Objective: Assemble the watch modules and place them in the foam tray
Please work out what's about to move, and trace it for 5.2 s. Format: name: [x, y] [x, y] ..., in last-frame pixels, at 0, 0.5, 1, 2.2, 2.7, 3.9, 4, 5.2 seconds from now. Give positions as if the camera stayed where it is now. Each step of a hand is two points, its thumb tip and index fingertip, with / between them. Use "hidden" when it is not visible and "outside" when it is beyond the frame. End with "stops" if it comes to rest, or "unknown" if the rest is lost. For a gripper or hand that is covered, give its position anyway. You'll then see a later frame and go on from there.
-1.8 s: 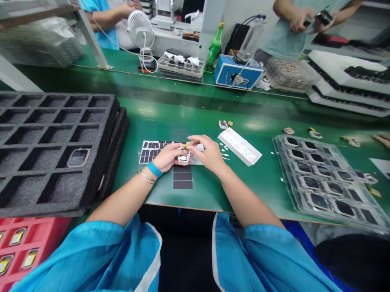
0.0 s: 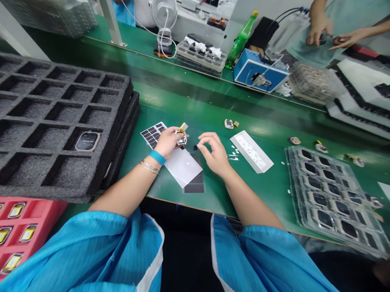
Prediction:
silver watch module with yellow battery: [181, 139] [195, 151] [195, 151] [195, 146] [192, 147] [71, 172] stops
silver watch module with yellow battery: [229, 123] [229, 123] [229, 123] [229, 123] [229, 123] [213, 128] [206, 139] [199, 141]
left hand: [186, 134]/[184, 131] [197, 145]/[196, 141] [197, 146]/[196, 143] [192, 142]/[196, 139] [202, 146]/[201, 139] [179, 168]/[176, 143] [202, 162]/[200, 134] [205, 153]/[201, 134]
right hand: [197, 144]/[198, 147] [196, 148]/[201, 147] [195, 149]/[199, 149] [195, 148]/[190, 149] [193, 152]/[196, 135] [207, 130]/[211, 118] [201, 143]/[205, 130] [205, 147]/[200, 150]

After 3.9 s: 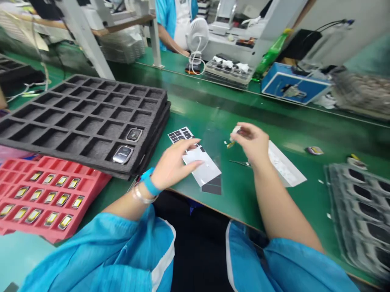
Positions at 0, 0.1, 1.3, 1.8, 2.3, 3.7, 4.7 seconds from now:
silver watch module with yellow battery: [236, 134] [230, 143] [235, 142] [236, 142] [233, 139] [189, 126] [190, 126]
left hand: [202, 162]/[202, 141] [224, 162]/[223, 137] [226, 154]/[224, 138] [224, 147]/[223, 135] [222, 143]/[220, 134] [190, 123]/[189, 121] [193, 124]/[193, 122]
right hand: [230, 135]/[235, 125] [224, 145]/[228, 134] [227, 150]/[222, 152] [281, 150]/[276, 151] [235, 150]/[230, 147] [198, 135]/[195, 136] [195, 136]/[195, 137]

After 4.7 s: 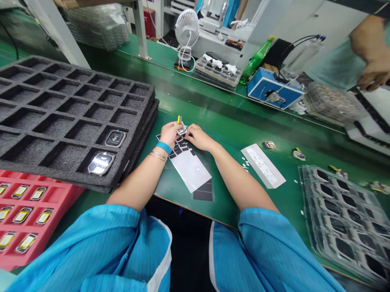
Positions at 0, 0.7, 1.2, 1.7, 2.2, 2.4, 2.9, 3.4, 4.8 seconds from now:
silver watch module with yellow battery: [181, 130] [210, 159] [209, 159] [209, 159] [211, 157] [210, 159] [209, 151] [214, 151] hidden
left hand: [183, 126]/[183, 124] [214, 154]/[214, 151] [212, 154]/[213, 152] [213, 155]/[213, 152] [213, 161]/[213, 152] [213, 159]/[213, 154] [208, 148]/[212, 144] [218, 154]/[217, 146] [174, 145]/[179, 131]
right hand: [185, 137]/[185, 139] [212, 155]/[217, 155] [210, 157]/[214, 155] [212, 151]/[212, 147] [214, 150]/[213, 150] [212, 151]/[210, 151] [209, 154]/[204, 155] [209, 156]/[209, 144] [258, 130]/[261, 125]

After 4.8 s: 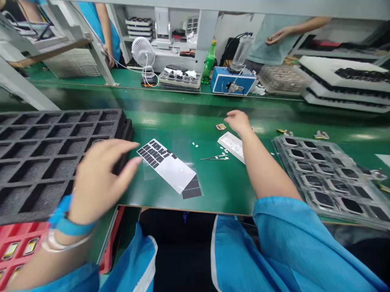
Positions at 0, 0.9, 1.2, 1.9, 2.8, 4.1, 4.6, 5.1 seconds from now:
purple watch module: [221, 127] [180, 149] [175, 148] hidden [105, 129] stops
silver watch module with yellow battery: [249, 131] [249, 131] [249, 131] [235, 127] [195, 149] [192, 148] [191, 151] [191, 151]
left hand: [137, 157]/[140, 144] [186, 154]/[182, 144] [179, 152]/[173, 141] [115, 127]/[101, 130] [193, 148]/[196, 142] [193, 160]/[185, 145] [188, 155]/[186, 144] [190, 159]/[186, 146]
right hand: [224, 121]/[225, 116] [184, 145]/[182, 144] [194, 132]/[195, 130] [229, 127]/[232, 128] [194, 155]/[192, 139] [190, 156]/[185, 157] [218, 140]/[216, 139] [194, 152]/[191, 152]

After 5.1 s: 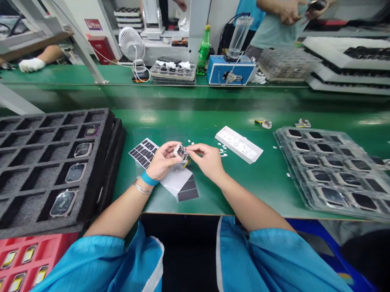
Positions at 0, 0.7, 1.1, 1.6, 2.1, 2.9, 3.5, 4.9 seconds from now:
silver watch module with yellow battery: [181, 152] [171, 147] [182, 159] [165, 150] [155, 148] [166, 152] [174, 158] [175, 152]
left hand: [183, 160]/[179, 145] [173, 148]/[170, 138] [183, 160]/[186, 149] [169, 145]/[169, 143] [160, 144]/[159, 142] [171, 146]/[171, 143] [180, 152]/[180, 150] [176, 151]/[178, 143]
right hand: [188, 151]/[184, 152] [183, 157]/[184, 152] [187, 150]/[184, 144] [179, 143]/[176, 135] [170, 155]/[167, 157] [178, 154]/[182, 156] [178, 156]/[182, 154] [178, 154]/[176, 153]

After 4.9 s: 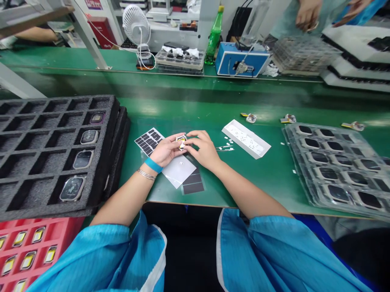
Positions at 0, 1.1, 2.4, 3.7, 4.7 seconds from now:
silver watch module with yellow battery: [182, 143] [92, 96] [101, 102] stops
silver watch module with yellow battery: [251, 118] [251, 118] [199, 125] [187, 138] [183, 137]
left hand: [182, 142]/[185, 134] [104, 106]/[95, 87] [186, 131]/[187, 125] [189, 151]/[183, 130] [181, 141]/[177, 131]
right hand: [185, 145]/[183, 143] [187, 142]/[186, 140] [198, 131]/[194, 118] [188, 144]/[186, 145] [190, 150]/[188, 135]

